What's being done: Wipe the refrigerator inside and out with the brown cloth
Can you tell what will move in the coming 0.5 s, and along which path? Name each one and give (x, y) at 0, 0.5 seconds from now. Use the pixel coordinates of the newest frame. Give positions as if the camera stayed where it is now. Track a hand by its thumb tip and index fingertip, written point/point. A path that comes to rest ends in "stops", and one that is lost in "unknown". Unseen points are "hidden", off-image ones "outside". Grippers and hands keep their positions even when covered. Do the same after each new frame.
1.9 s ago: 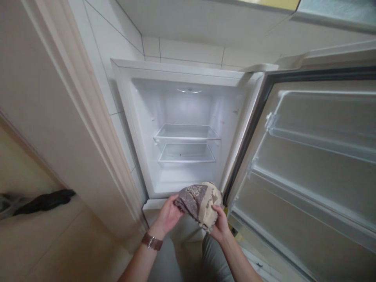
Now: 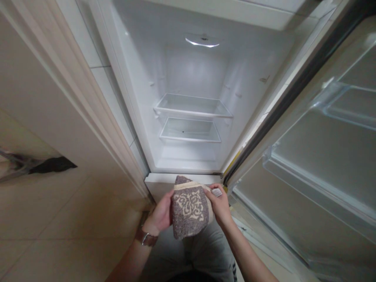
right hand: (204, 189)/(209, 189) (203, 180)/(202, 180)

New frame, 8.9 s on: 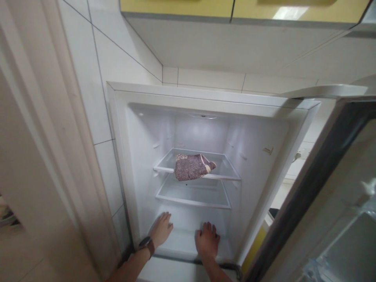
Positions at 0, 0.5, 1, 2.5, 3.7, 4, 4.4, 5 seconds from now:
brown and beige patterned cloth: (193, 167) (193, 167) (193, 167) hidden hidden (225, 130) (184, 129) (222, 130)
right hand: (203, 232)/(205, 225) (203, 232)/(205, 227) (174, 197)/(168, 190) unknown

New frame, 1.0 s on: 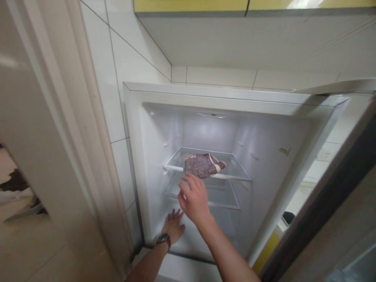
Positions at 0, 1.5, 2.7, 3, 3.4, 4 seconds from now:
brown and beige patterned cloth: (202, 165) hidden hidden (234, 129) (191, 128) (231, 129)

